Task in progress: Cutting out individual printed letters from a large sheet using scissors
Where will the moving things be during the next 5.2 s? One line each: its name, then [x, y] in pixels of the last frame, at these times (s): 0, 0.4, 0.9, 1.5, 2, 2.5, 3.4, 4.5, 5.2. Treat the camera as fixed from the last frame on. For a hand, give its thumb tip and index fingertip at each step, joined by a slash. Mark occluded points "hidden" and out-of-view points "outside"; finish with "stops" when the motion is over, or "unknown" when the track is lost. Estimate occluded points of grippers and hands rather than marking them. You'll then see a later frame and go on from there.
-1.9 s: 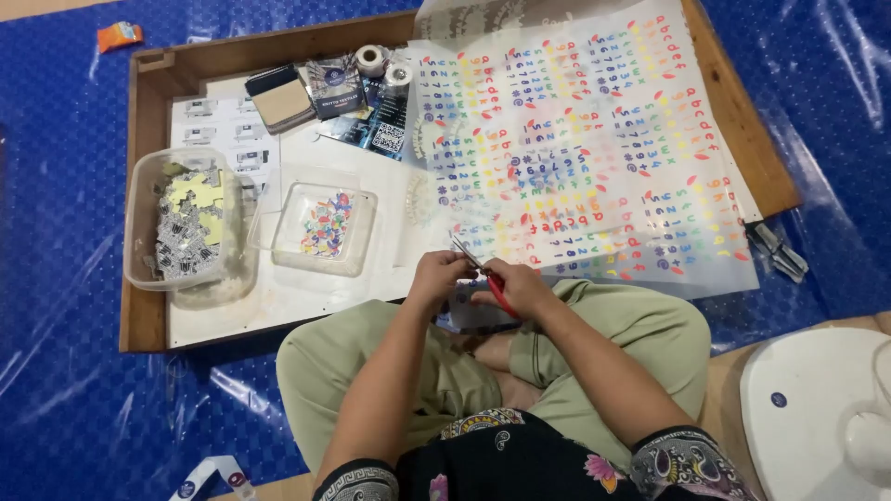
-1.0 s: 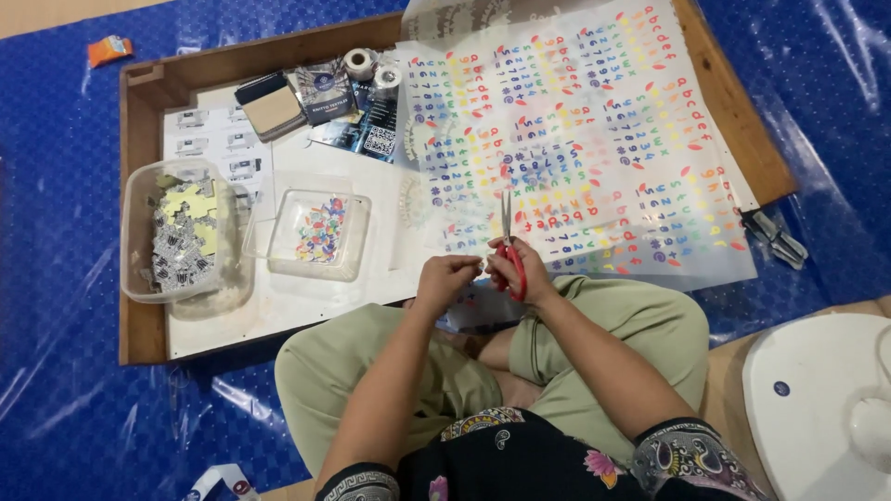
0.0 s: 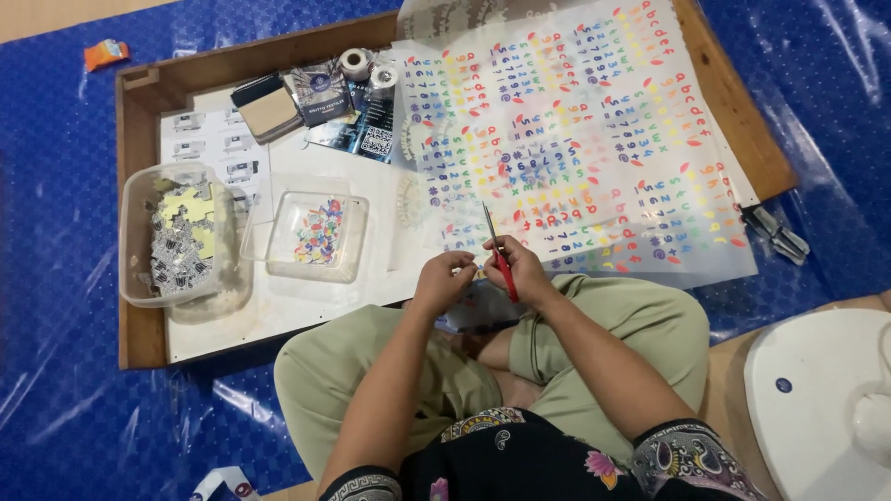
red-handled scissors: [500, 259] [502, 255] [484, 274] stops
small yellow letter cutout: [479, 271] [477, 261] [457, 247] [458, 251] [460, 255] [463, 258] stops
left hand: [473, 270]/[474, 266] [470, 263]/[471, 266] [453, 251]/[457, 253] [455, 259]/[461, 260] [454, 261]/[460, 265] [454, 261]/[459, 266] [458, 261]/[462, 266] stops
right hand: [486, 272]/[487, 248] [485, 269]/[490, 243] [472, 295]/[474, 280] [470, 293]/[475, 279] [471, 296]/[473, 282] [475, 298]/[475, 285] stops

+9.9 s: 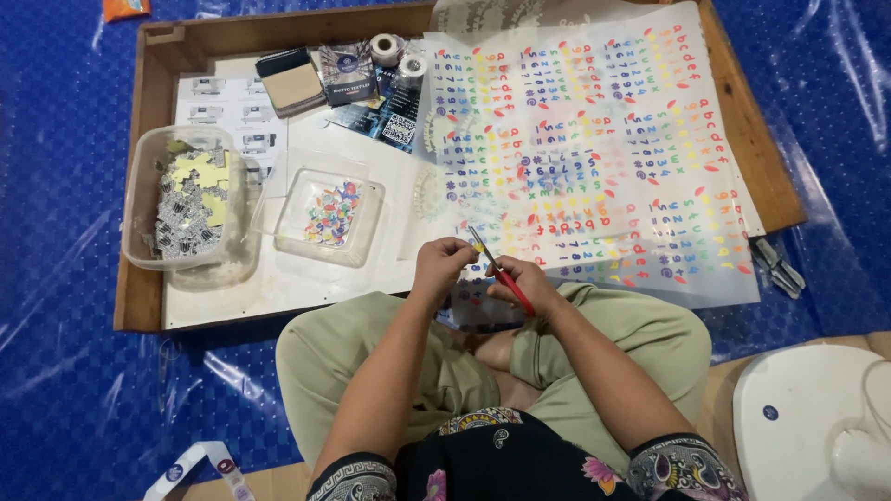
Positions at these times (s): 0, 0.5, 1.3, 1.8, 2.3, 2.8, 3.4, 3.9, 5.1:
red-handled scissors: [498, 271] [499, 271] [500, 272] [517, 261] [524, 270] [531, 215] [514, 221] [514, 219] [532, 221]
small yellow letter cutout: [476, 248] [477, 245] [477, 246] [414, 224] hidden hidden hidden hidden hidden
left hand: [473, 254]/[476, 256] [471, 251]/[474, 252] [473, 251]/[477, 251] [408, 234]/[410, 227] [301, 219]/[304, 210] [467, 252]/[456, 221] [437, 248]/[414, 212] [436, 236]/[424, 217] [487, 274]/[480, 246]
right hand: [484, 291]/[490, 276] [483, 289]/[488, 275] [486, 289]/[490, 279] [498, 278]/[507, 263] [503, 277]/[514, 260] [514, 237]/[531, 198] [513, 239]/[517, 213] [507, 234]/[513, 208] [521, 220]/[531, 207]

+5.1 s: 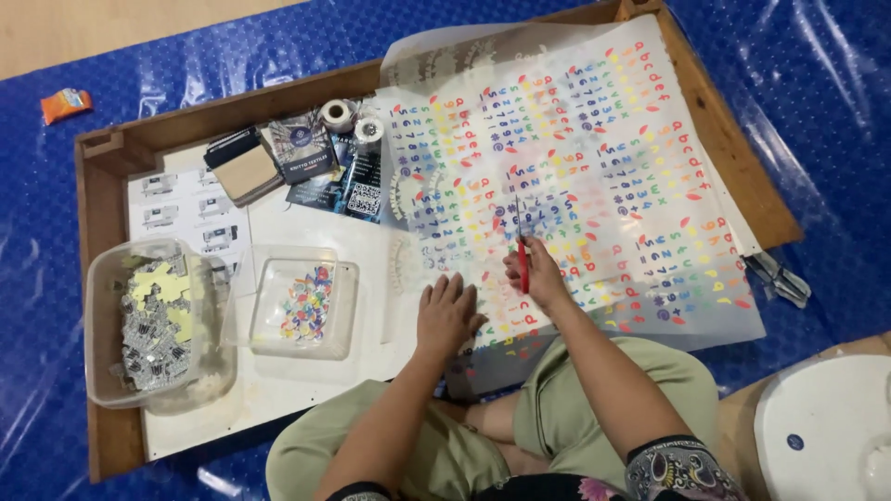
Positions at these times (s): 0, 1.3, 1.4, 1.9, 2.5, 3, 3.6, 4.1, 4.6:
red-handled scissors: [522, 253] [517, 260] [516, 257] [535, 248] [477, 306] [481, 306] stops
small printed alphabet sheet: hidden [455, 261] [458, 261] [467, 234] [431, 214] [446, 218] [448, 229] [452, 252] [473, 253]
left hand: [483, 318]/[472, 288] [401, 255]/[448, 259] [389, 255]/[425, 285] [442, 271]/[442, 267] [417, 261]/[418, 259] [432, 266]/[434, 264] [437, 263]/[439, 260] [440, 267]/[440, 262] [450, 283]/[443, 262]
right hand: [510, 256]/[519, 238] [500, 281]/[508, 252] [503, 279]/[513, 246] [511, 260]/[529, 233] [465, 334]/[464, 304] [466, 327]/[468, 303] [467, 316]/[475, 306] [468, 321]/[483, 313] [468, 327]/[472, 309]

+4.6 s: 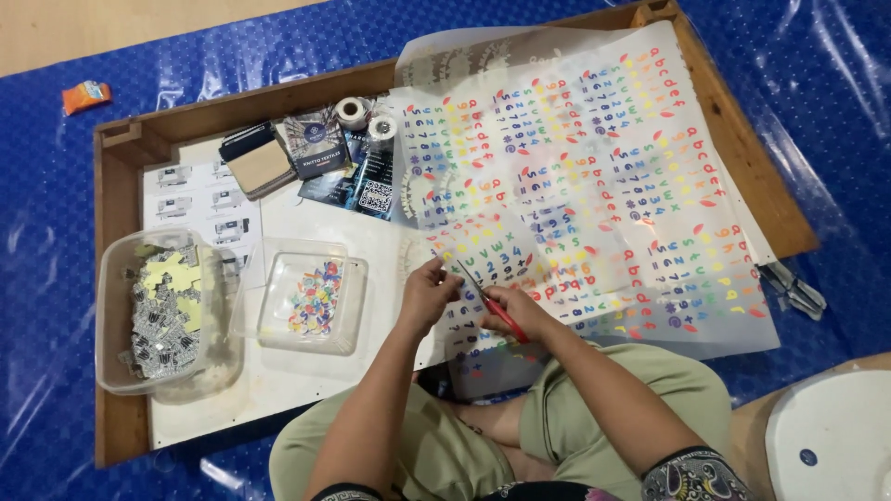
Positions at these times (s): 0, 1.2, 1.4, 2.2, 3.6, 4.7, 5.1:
small printed alphabet sheet: [482, 250] [478, 243] [478, 249] [494, 258] [511, 254] stops
left hand: [458, 280]/[451, 259] [448, 268]/[442, 249] [456, 273]/[441, 250] [475, 292]/[470, 276] [458, 300]/[459, 290] [456, 291]/[456, 260] [453, 299]/[470, 280]
right hand: [475, 324]/[479, 307] [470, 327]/[483, 308] [472, 326]/[480, 305] [477, 320]/[487, 298] [491, 333]/[482, 311] [489, 330]/[493, 314] [488, 332]/[497, 311]

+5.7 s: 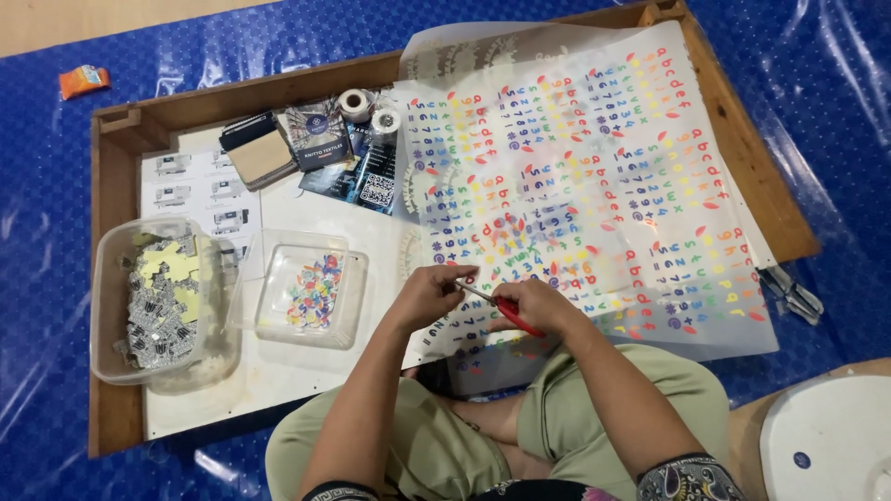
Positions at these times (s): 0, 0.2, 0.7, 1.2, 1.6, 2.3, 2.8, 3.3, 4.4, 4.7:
red-handled scissors: [501, 305] [502, 305] [501, 301] [505, 297] [514, 280] [492, 300] [490, 300] [492, 300] [499, 298] [500, 298]
small red letter cutout: [468, 278] [467, 278] [463, 274] [459, 270] [452, 268] [472, 273] [472, 278] [469, 270] stops
left hand: [456, 298]/[473, 272] [455, 297]/[474, 269] [455, 297]/[471, 262] [459, 293]/[464, 245] [446, 256]/[445, 253] [464, 267]/[459, 272] [465, 272]/[460, 274] [467, 271]/[455, 268] [472, 276]/[462, 262] [472, 276]/[460, 260]
right hand: [492, 331]/[498, 307] [492, 329]/[499, 307] [494, 332]/[500, 306] [495, 326]/[506, 303] [494, 296]/[499, 275] [469, 320]/[474, 296] [465, 321]/[475, 299] [469, 321]/[478, 303] [481, 321]/[487, 305] [482, 322]/[490, 304]

